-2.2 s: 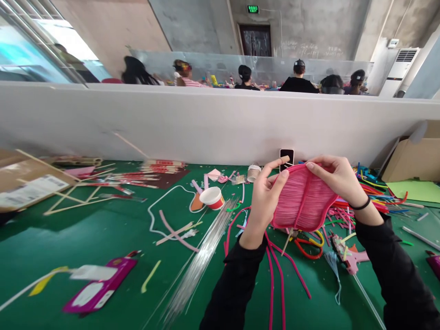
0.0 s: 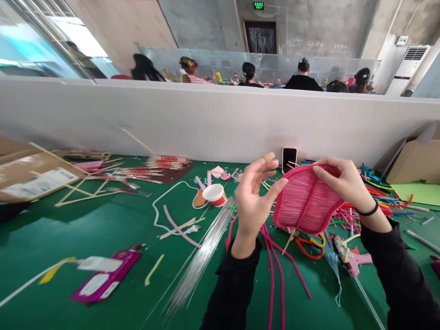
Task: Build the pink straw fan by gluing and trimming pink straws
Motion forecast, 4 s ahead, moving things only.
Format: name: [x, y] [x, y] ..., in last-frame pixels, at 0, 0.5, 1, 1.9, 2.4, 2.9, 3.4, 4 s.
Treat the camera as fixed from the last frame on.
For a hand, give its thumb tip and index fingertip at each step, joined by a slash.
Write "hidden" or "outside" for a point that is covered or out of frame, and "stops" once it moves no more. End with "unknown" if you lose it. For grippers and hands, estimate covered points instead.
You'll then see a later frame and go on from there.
left hand: [288, 180]/[272, 158] [283, 165]/[272, 142] [297, 175]/[288, 153] [306, 171]/[290, 146] [301, 171]/[285, 146] [302, 171]/[285, 147] [298, 170]/[282, 148] [298, 170]/[282, 149]
right hand: [313, 168]/[310, 171] [311, 169]/[309, 172] [311, 172]/[308, 174] [309, 175]/[307, 172] [315, 172]/[311, 170] [314, 172]/[311, 169] [342, 163]/[332, 172] [317, 175]/[312, 174]

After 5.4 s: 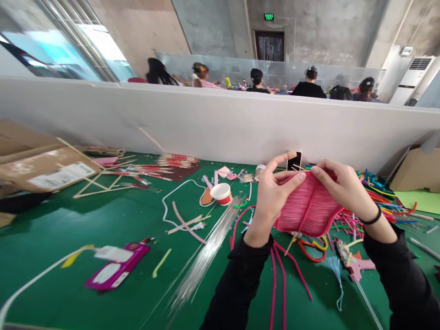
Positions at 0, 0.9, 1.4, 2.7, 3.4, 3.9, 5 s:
pink straw fan with wooden handle: [309, 203] [314, 201] [321, 204] [317, 221] [318, 223] [318, 195] [278, 225]
left hand: [307, 173]/[293, 154] [299, 193]/[287, 166] [266, 182]/[257, 176] [302, 200]/[300, 188] [295, 193]/[292, 176] [282, 181]/[268, 168] [258, 204]/[257, 209]
right hand: [312, 169]/[312, 176] [312, 167]/[311, 173] [323, 168]/[323, 177] [339, 192]/[338, 205] [346, 197]/[343, 208] [360, 202]/[349, 201] [317, 263]/[313, 260]

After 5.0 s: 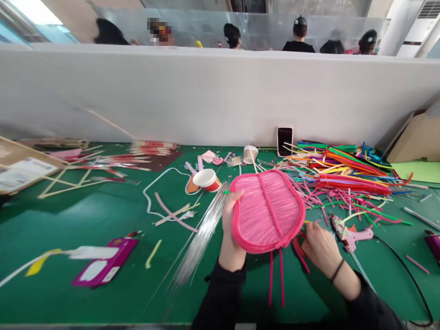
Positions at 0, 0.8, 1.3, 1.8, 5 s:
pink straw fan with wooden handle: [268, 210] [267, 213] [272, 216] [273, 216] [293, 224]
scissors with red and yellow handles: [303, 231] [345, 235] [328, 234] [330, 233] [341, 202]
left hand: [243, 190]/[242, 194] [239, 197]/[244, 190] [242, 204]/[249, 196] [243, 209]/[244, 187] [287, 228]/[293, 215]
right hand: [313, 238]/[308, 236] [347, 242]/[333, 248] [329, 237]/[333, 264] [335, 234]/[330, 268] [355, 209]/[354, 200]

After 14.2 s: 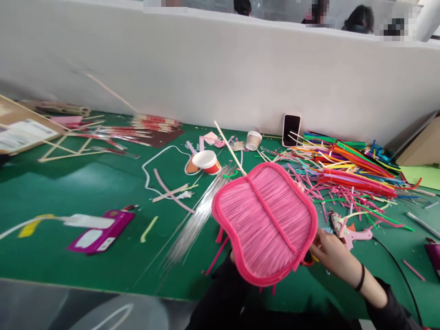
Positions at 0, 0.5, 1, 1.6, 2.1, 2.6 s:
pink straw fan with wooden handle: hidden [278, 231] [295, 222] [296, 228] [304, 231] [300, 231]
scissors with red and yellow handles: [311, 258] [321, 259] stops
right hand: [309, 239]/[310, 240] [311, 216]/[310, 221] [322, 218]/[324, 225] [322, 220]/[324, 225] [321, 209]/[321, 198] [331, 198]/[327, 194]

